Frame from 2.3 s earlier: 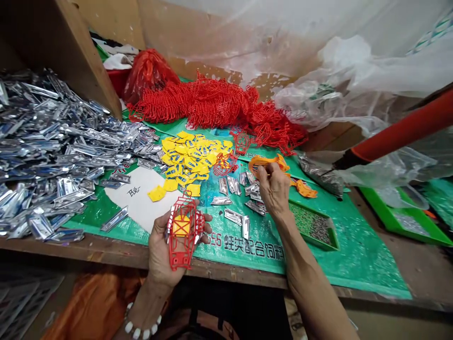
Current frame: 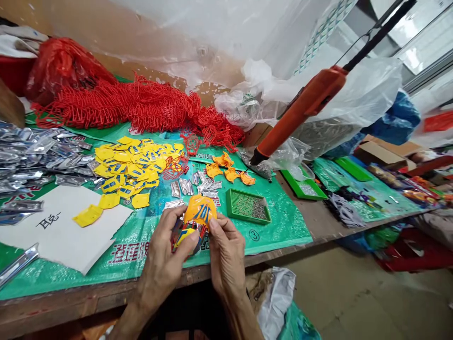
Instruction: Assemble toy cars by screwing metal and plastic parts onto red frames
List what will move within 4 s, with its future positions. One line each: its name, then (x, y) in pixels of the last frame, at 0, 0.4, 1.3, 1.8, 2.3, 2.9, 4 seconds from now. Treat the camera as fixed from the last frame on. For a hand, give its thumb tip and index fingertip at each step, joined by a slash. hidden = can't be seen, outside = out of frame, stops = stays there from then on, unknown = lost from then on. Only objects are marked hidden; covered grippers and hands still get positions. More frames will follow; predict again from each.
red toy car frame with yellow roof: (185, 236) (187, 250) (197, 220) (184, 251) (186, 254) (186, 255) (186, 259)
orange plastic car hood with blue stripes: (200, 211) (196, 214) (175, 211) (176, 218) (178, 219) (179, 218) (183, 221)
left hand: (197, 226)/(194, 212) (186, 227)/(185, 223) (180, 221)/(174, 208) (178, 220)/(178, 212) (179, 220)/(181, 212) (177, 218)/(182, 209) (174, 217)/(184, 213)
right hand: (212, 221)/(211, 225) (206, 233)/(205, 228) (174, 244)/(174, 224) (195, 240)/(195, 218) (196, 234)/(195, 215) (199, 237)/(196, 214) (200, 239)/(197, 216)

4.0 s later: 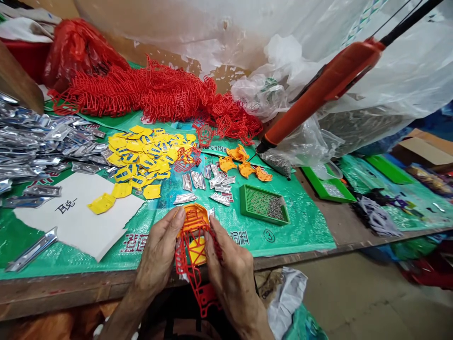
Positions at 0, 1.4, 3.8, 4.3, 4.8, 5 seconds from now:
red toy car frame with yellow roof: (197, 258) (204, 275) hidden (283, 272) (254, 257) (255, 259)
orange plastic car hood with blue stripes: (194, 217) (203, 228) hidden (274, 243) (250, 228) (252, 229)
orange-red electric screwdriver: (320, 93) (320, 93) (320, 93) (320, 93) (320, 93) (375, 104)
left hand: (185, 212)/(196, 208) (206, 228)/(213, 220) unknown

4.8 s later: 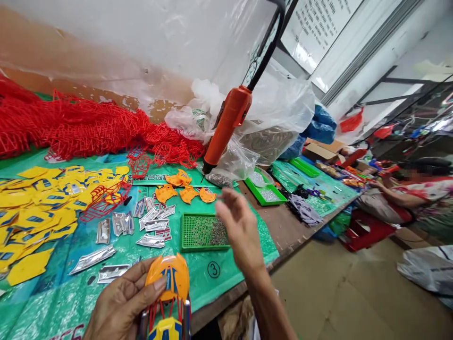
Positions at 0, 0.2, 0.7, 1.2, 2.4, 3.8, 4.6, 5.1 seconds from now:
red toy car frame with yellow roof: (167, 326) (172, 327) (176, 331) (177, 328) (177, 330) stops
orange plastic car hood with blue stripes: (168, 278) (174, 277) (179, 278) stops
orange-red electric screwdriver: (226, 128) (224, 133) (226, 154) (222, 158) (224, 160) (234, 176) (222, 197) (242, 188)
left hand: (171, 280)/(162, 261) (176, 278)/(168, 262) (183, 271)/(177, 261) (182, 269)/(176, 262) (182, 270)/(173, 261) (181, 267)/(178, 258) stops
right hand: (215, 201)/(220, 190) (212, 146)/(229, 129) (200, 161)/(205, 157) (195, 166)/(207, 169) (195, 168)/(203, 171) (211, 171)/(218, 163) (193, 202)/(206, 182) (216, 189)/(224, 172)

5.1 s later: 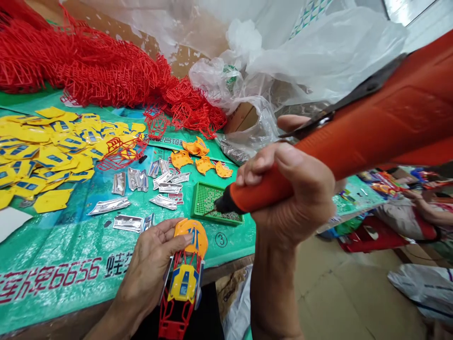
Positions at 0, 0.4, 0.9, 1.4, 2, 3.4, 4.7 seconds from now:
orange-red electric screwdriver: (347, 142) (292, 126) (280, 124) (275, 123) (339, 157) (340, 173) (338, 170)
left hand: (198, 231)/(193, 223) (196, 230)/(187, 222) (196, 229)/(189, 223) (198, 229)/(190, 223) (196, 230)/(191, 222) (195, 230)/(192, 218) (193, 231)/(186, 215)
right hand: (272, 147)/(287, 125) (239, 134)/(249, 124) (235, 133)/(244, 127) (230, 132)/(238, 134) (286, 152)/(290, 138) (281, 177)/(289, 162) (288, 169)/(284, 154)

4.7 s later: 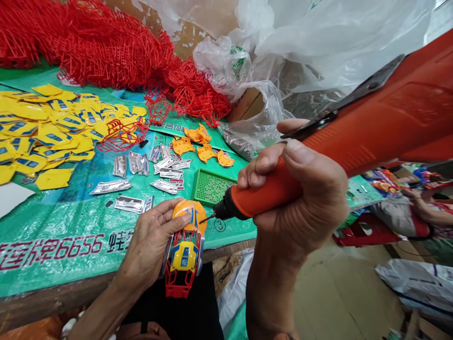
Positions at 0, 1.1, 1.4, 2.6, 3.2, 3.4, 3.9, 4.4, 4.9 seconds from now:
orange plastic car hood with blue stripes: (190, 216) (194, 222) (195, 222) (196, 219) (195, 220) (195, 220) (195, 218) (196, 217) (199, 218)
orange-red electric screwdriver: (354, 140) hidden hidden hidden hidden hidden hidden hidden (403, 138)
left hand: (193, 213)/(187, 200) (200, 216)/(198, 212) (201, 216)/(199, 213) (193, 208)/(195, 210) (193, 207)/(196, 213) (193, 207)/(196, 214) (195, 215)/(196, 209) (200, 216)/(196, 207) (204, 216)/(199, 207)
right hand: (298, 141)/(294, 128) (304, 115)/(305, 106) (313, 118)/(314, 106) (310, 127)/(325, 107) (313, 120)/(322, 108) (317, 120)/(326, 106) (346, 124)/(342, 114) (316, 146)/(327, 127) (306, 147)/(322, 126)

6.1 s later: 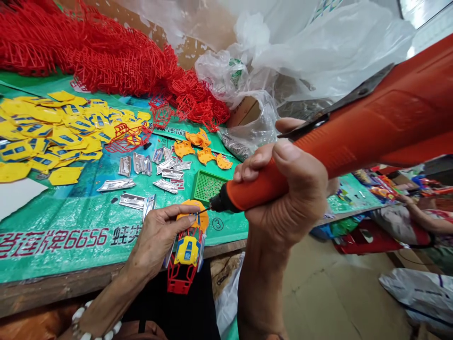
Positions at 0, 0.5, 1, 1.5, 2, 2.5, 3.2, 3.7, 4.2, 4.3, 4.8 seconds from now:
orange-red electric screwdriver: (347, 138) (347, 130) (347, 131) (346, 135) (346, 132) (349, 131) (345, 132) (345, 131) (347, 134) (346, 134) (354, 150)
left hand: (199, 215)/(198, 208) (204, 216)/(201, 211) (204, 215)/(202, 213) (197, 209)/(197, 211) (196, 210)/(197, 211) (198, 211)/(199, 213) (194, 205)/(196, 211) (197, 204)/(198, 210) (196, 205)/(199, 212) (196, 204)/(199, 210) (199, 213)/(198, 205)
right hand: (281, 142)/(294, 124) (278, 145)/(290, 127) (277, 140)/(287, 127) (282, 139)/(290, 125) (279, 135)/(294, 121) (282, 132)/(292, 120) (282, 132)/(290, 121) (281, 133)/(290, 120) (280, 136)/(293, 124) (281, 135)/(293, 123) (301, 148)/(305, 141)

